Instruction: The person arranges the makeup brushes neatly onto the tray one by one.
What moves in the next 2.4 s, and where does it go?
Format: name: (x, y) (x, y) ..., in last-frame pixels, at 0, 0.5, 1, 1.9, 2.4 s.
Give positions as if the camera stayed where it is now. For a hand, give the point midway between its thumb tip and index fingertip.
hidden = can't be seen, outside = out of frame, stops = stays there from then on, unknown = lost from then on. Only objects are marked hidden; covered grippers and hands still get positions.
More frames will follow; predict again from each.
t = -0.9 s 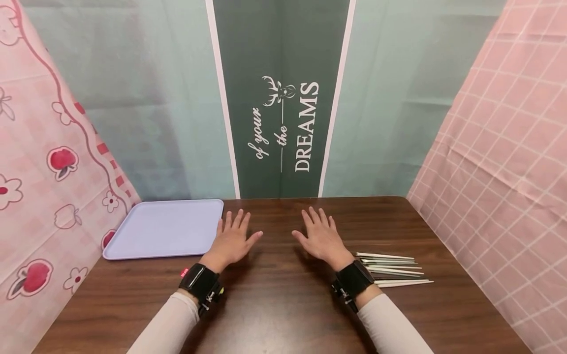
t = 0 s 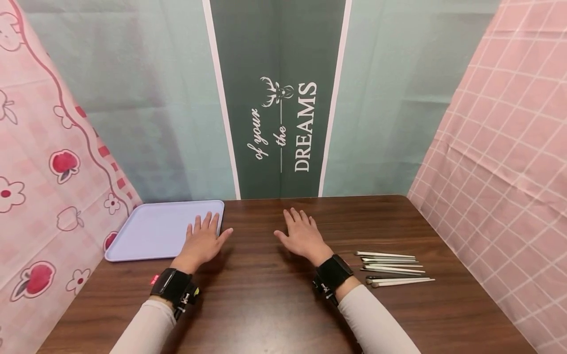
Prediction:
left hand: (226, 223) (200, 223) (168, 226) (133, 238) (123, 249)
right hand: (285, 223) (269, 223) (250, 227) (222, 241) (219, 248)

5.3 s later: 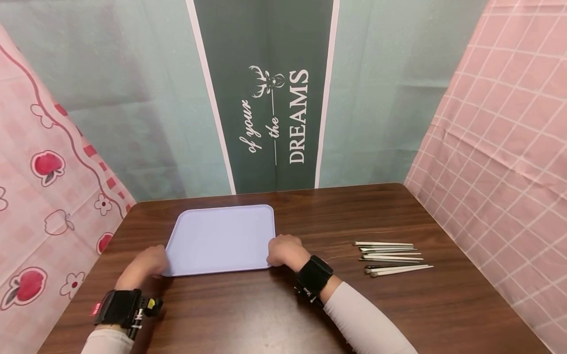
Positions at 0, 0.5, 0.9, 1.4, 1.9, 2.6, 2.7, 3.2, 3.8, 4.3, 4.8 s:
lavender plastic tray: (221, 239) (237, 242) (252, 247) (266, 250) (275, 254) (281, 256) stops
right hand: (280, 262) (302, 267) (319, 271) (337, 275) (349, 280) (354, 282) (354, 283) (360, 278) (392, 277) (405, 280) (406, 279)

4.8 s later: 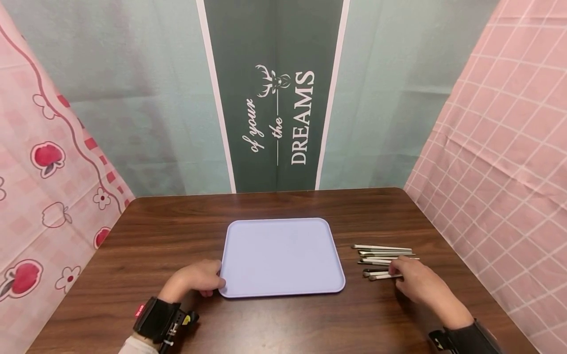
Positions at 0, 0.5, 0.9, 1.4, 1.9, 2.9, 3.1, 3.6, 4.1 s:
pale-handled makeup brush: (399, 275) (400, 278) (403, 280) (401, 282) (381, 273) (344, 266) (332, 266) (304, 262) (280, 257)
right hand: (405, 283) (403, 282) (405, 284) (406, 286) (389, 277) (342, 262) (331, 260) (306, 256) (286, 250)

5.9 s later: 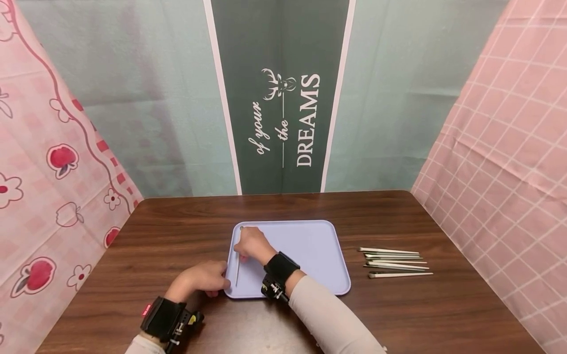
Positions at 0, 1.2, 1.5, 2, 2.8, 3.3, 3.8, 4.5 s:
right hand: (244, 253) (246, 250) (255, 246) (273, 247) (321, 254) (357, 263) (385, 271) (407, 280)

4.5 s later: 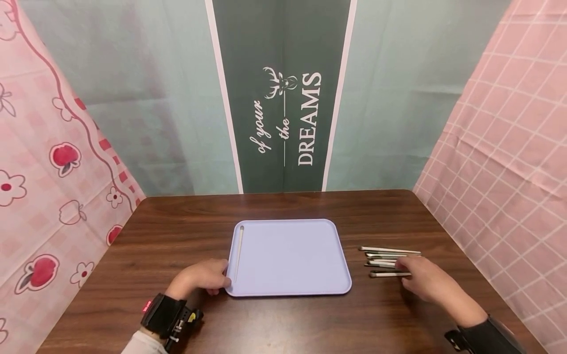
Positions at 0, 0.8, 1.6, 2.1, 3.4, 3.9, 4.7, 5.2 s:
pale-handled makeup brush: (401, 274) (400, 274) (401, 277) (401, 278) (363, 263) (348, 259) (326, 262) (313, 260)
right hand: (409, 279) (411, 281) (410, 281) (414, 283) (373, 267) (354, 263) (331, 263) (317, 259)

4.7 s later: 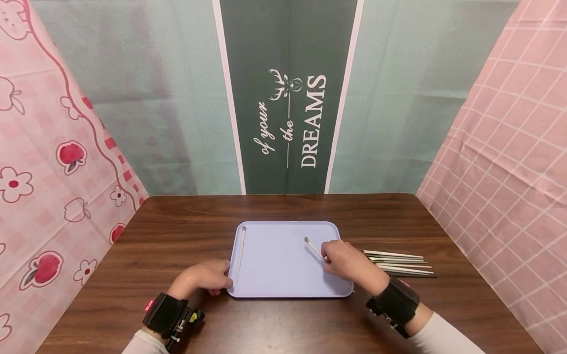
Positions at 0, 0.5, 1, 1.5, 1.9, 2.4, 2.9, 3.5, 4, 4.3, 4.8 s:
pale-handled makeup brush: (329, 265) (315, 262) (299, 257) (284, 255) (271, 254) (259, 254) (254, 254) stops
right hand: (333, 265) (320, 261) (304, 256) (291, 254) (279, 252) (266, 252) (260, 253) (257, 253) (256, 254) (256, 254) (263, 250)

